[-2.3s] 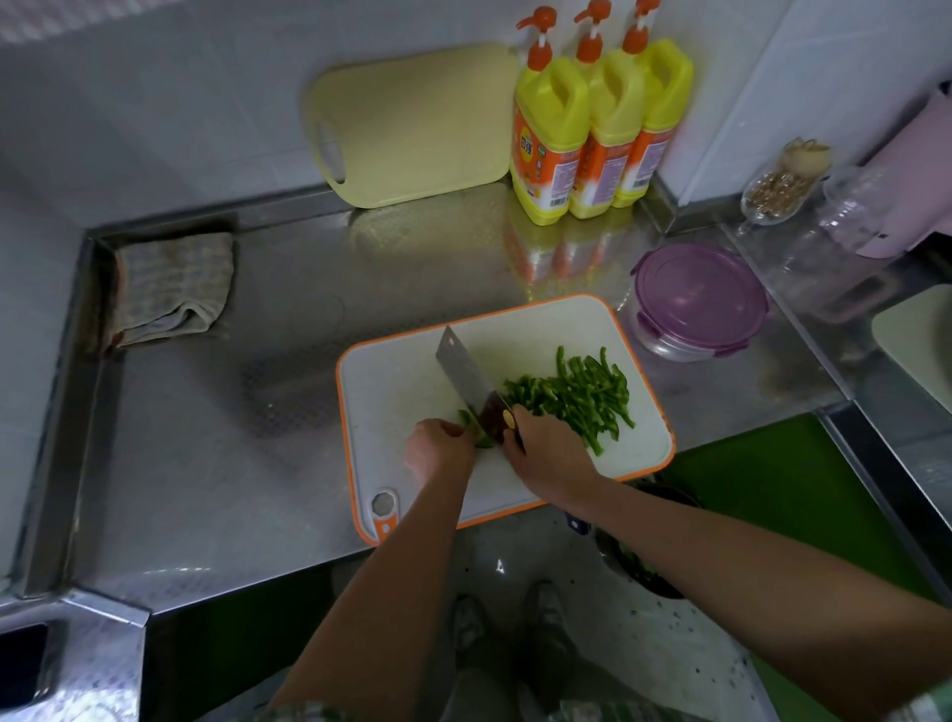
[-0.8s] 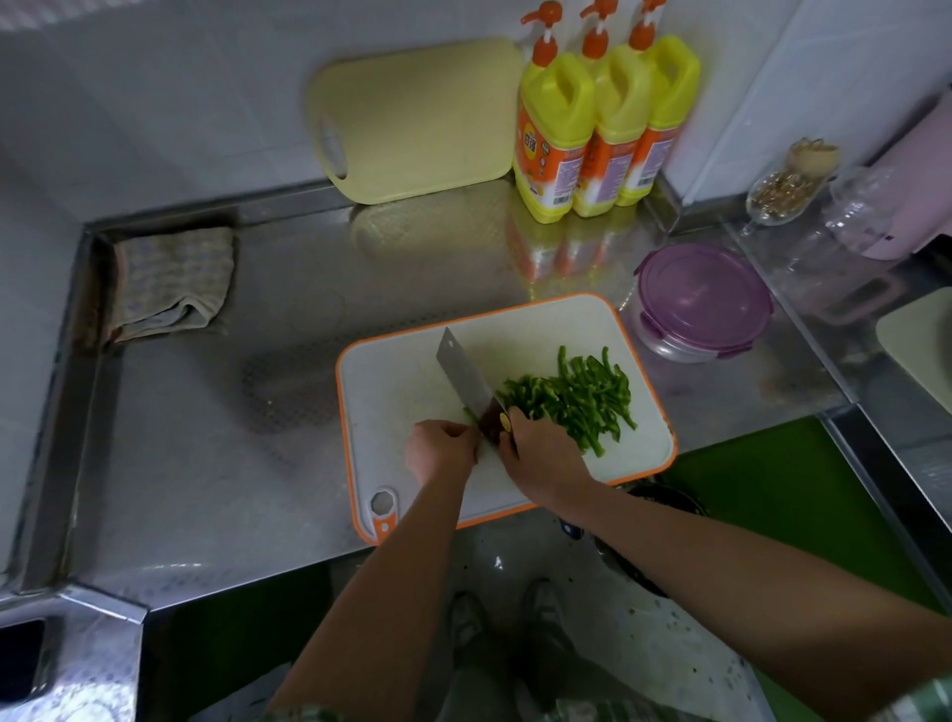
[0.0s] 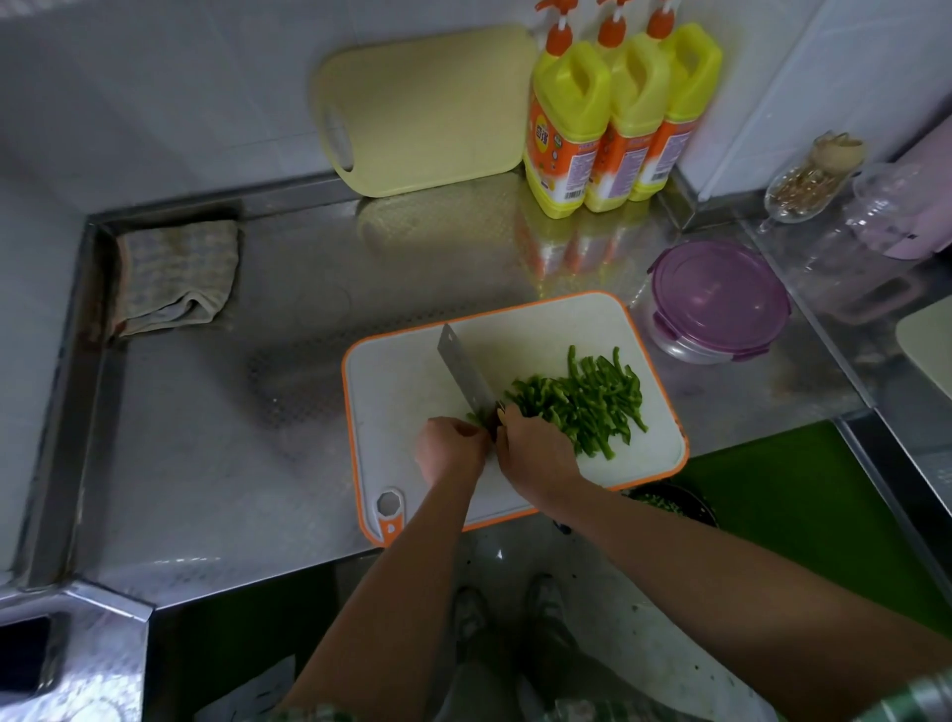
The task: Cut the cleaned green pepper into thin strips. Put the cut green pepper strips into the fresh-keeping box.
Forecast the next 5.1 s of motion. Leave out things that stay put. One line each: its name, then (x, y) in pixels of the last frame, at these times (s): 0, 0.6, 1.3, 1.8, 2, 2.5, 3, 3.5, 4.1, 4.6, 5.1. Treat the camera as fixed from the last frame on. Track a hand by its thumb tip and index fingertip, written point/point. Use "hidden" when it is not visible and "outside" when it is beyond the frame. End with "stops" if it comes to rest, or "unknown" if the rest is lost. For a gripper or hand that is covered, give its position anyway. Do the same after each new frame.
cleaver with black handle: (476, 389) (532, 364) (519, 398) (512, 404) (516, 390) (478, 404) (478, 406) (481, 402) (398, 415) (294, 462) (290, 474)
left hand: (483, 429)/(489, 447) (472, 432)/(472, 433) (494, 436)/(501, 424) (465, 435)/(466, 426) (474, 427)/(476, 430) (477, 415)/(498, 421) (463, 410)/(484, 416) (466, 405)/(486, 412) (408, 438)/(406, 435) (327, 502)/(249, 464) (362, 458)/(346, 429)
right hand: (503, 420)/(508, 425) (544, 400)/(554, 413) (544, 431)/(552, 440) (537, 434)/(546, 447) (537, 426)/(548, 434) (528, 431)/(509, 409) (527, 437)/(504, 381) (511, 427)/(508, 381) (467, 455)/(459, 421) (432, 497)/(426, 462) (479, 451)/(464, 431)

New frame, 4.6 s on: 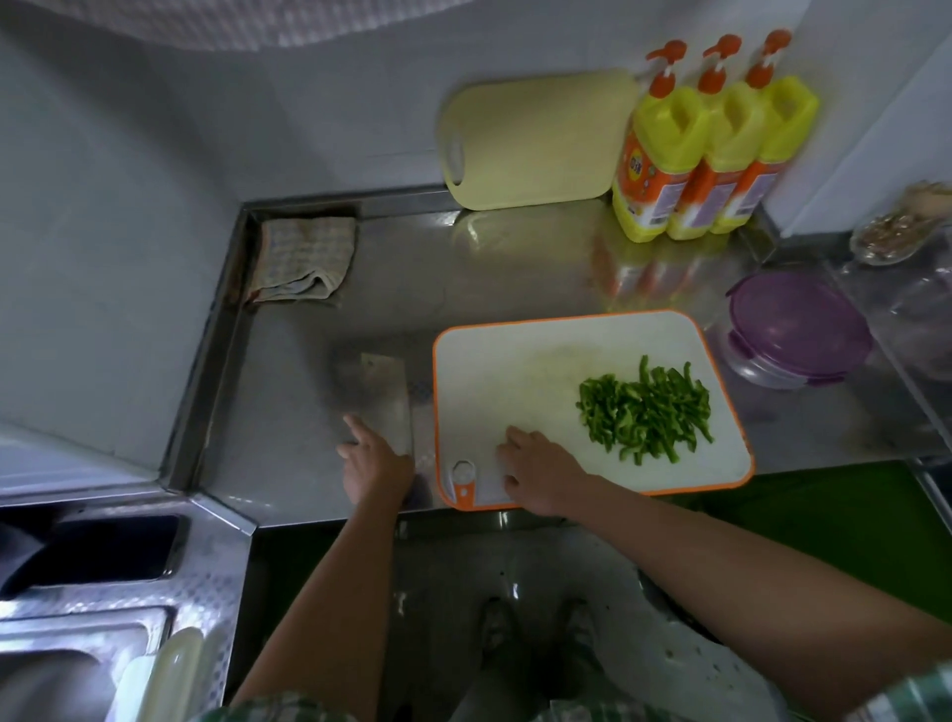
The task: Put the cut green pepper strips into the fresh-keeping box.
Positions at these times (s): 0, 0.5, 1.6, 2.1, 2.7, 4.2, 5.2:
green pepper strips: (646, 409) (646, 409) (613, 420) (619, 431) stops
clear round plastic box: (776, 362) (776, 362) (776, 362) (776, 362) (776, 362) (653, 349) (646, 362)
purple round lid: (799, 323) (799, 323) (799, 323) (799, 323) (799, 323) (666, 307) (658, 315)
left hand: (409, 461)/(348, 418) (446, 425)/(434, 399) (614, 393)/(602, 374) (611, 378)/(605, 367) (615, 364)/(624, 358) (653, 321)/(609, 325) (665, 332)/(618, 322)
right hand: (504, 469)/(499, 440) (555, 430)/(542, 412) (636, 408)/(648, 382) (640, 385)/(640, 363) (731, 356)/(720, 365) (718, 340)/(724, 360) (733, 330)/(710, 364)

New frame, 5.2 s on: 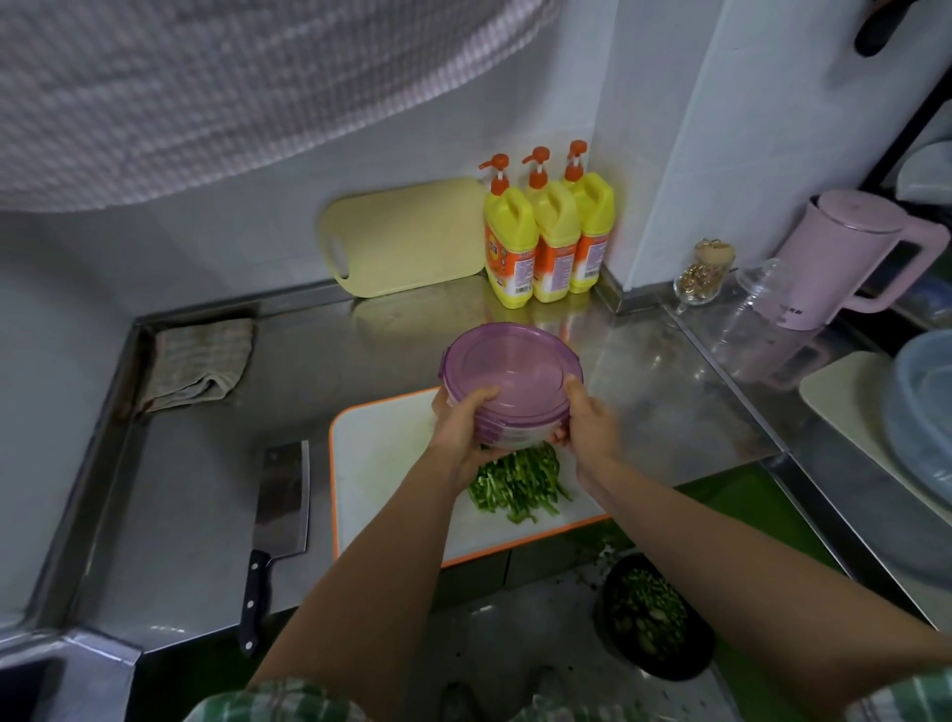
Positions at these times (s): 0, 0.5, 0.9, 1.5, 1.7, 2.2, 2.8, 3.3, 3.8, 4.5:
clear round plastic box: (512, 415) (516, 425) (510, 421) (519, 420) (517, 417) (518, 444) (527, 424) (503, 427) (511, 407) (523, 398)
purple round lid: (510, 374) (521, 400) (512, 391) (526, 388) (518, 388) (521, 423) (531, 398) (505, 384) (524, 373) (578, 341)
left hand: (506, 389)/(478, 384) (482, 396)/(466, 383) (504, 406)/(479, 394) (477, 381)/(488, 388) (504, 397)/(456, 392) (490, 410)/(479, 406) (514, 415)/(487, 404) (484, 390)/(456, 391) (493, 382)/(464, 375) (503, 385)/(466, 373)
right hand: (566, 379)/(553, 410) (567, 367)/(588, 394) (575, 376)/(582, 407) (574, 367)/(590, 396) (566, 373)/(583, 397) (554, 368)/(565, 388) (585, 373)/(596, 402) (508, 476)/(497, 397) (525, 395)/(527, 366) (607, 345)/(599, 337)

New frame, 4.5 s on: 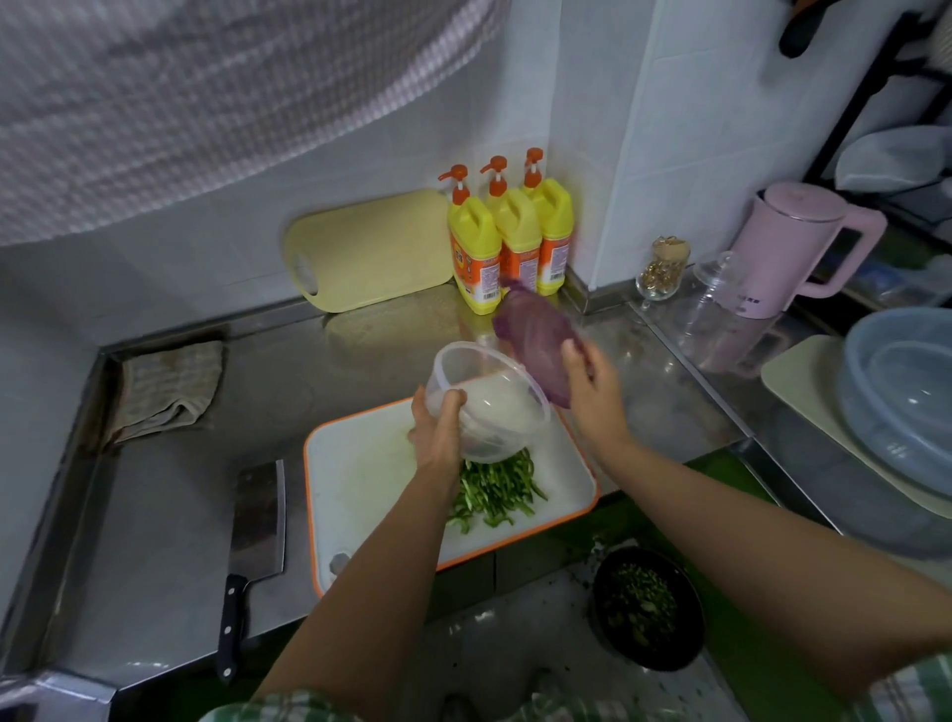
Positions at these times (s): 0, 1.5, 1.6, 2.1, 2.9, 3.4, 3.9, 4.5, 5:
green pepper strips: (495, 487) (495, 487) (495, 487) (495, 487) (495, 487) (495, 487) (495, 487) (495, 487) (483, 505)
clear round plastic box: (488, 402) (460, 490) (461, 502) (463, 550) (508, 692) (520, 648) (515, 631) stops
purple round lid: (538, 342) (625, 423) stops
left hand: (466, 390)/(433, 382) (400, 507)/(422, 495) (393, 517)/(417, 506) (383, 563)/(413, 545) (441, 646)/(468, 663) (488, 662)/(475, 648) (460, 632)/(460, 631) (452, 632)/(454, 636) (460, 631)/(456, 638)
right hand: (563, 345)/(556, 337) (529, 521)/(528, 518) (515, 525)/(516, 524) (495, 542)/(494, 539) (509, 582)/(514, 599) (552, 601)/(550, 600) (551, 604)/(555, 605) (509, 541)/(521, 560) (522, 525)/(521, 477)

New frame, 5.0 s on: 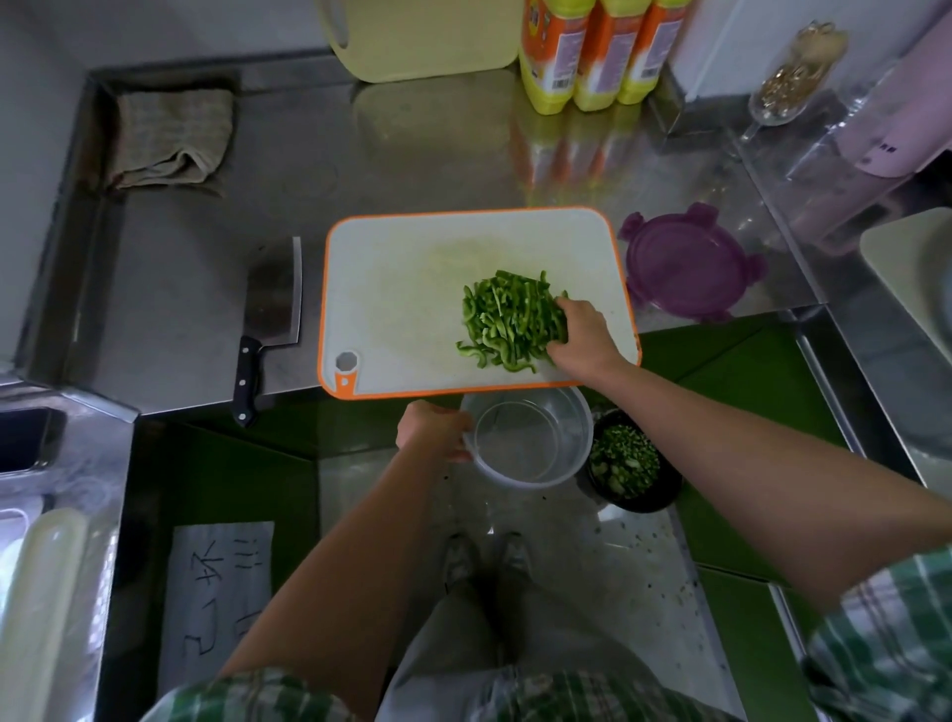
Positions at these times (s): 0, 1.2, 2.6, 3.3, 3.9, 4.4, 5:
green pepper strips: (512, 319) (513, 322) (503, 332) (500, 336) (486, 345) (494, 432) (505, 435)
left hand: (470, 427)/(465, 432) (474, 423)/(468, 425) (471, 422)/(466, 426) (462, 421)/(455, 423) (454, 422)/(448, 420) stops
right hand: (550, 344)/(559, 299) (546, 379)/(548, 356) (512, 355)/(512, 312) (502, 366)/(513, 366) (468, 350)/(468, 322) (493, 411)/(474, 381) (475, 354)/(461, 362)

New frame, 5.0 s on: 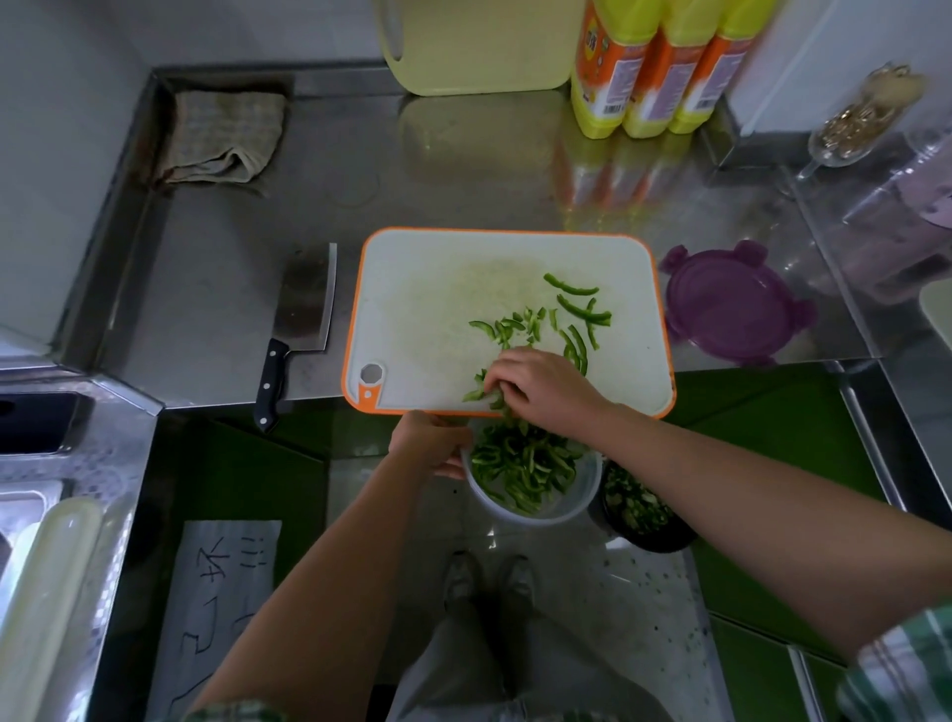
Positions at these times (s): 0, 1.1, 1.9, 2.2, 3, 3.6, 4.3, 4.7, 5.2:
green pepper strips: (524, 462) (547, 462) (559, 462) (541, 469) (532, 466) (527, 464) (528, 460) (524, 465) (535, 466)
clear round plastic box: (531, 467) (551, 468) (565, 468) (564, 468) (539, 470) (536, 469) (532, 468) (531, 470) (543, 469)
left hand: (467, 445)/(464, 447) (489, 450)/(485, 451) (502, 449)/(499, 445) (502, 447)/(502, 443) (477, 447)/(475, 446) (479, 440)/(473, 438) (467, 443)/(465, 441) (471, 439)/(463, 440) (486, 441)/(479, 439)
right hand: (503, 380)/(488, 386) (561, 329)/(567, 280) (582, 368)/(576, 344) (543, 419)/(563, 368) (525, 415)/(496, 360) (518, 386)/(516, 375) (517, 360)/(503, 343) (509, 386)/(498, 344) (535, 397)/(516, 388)

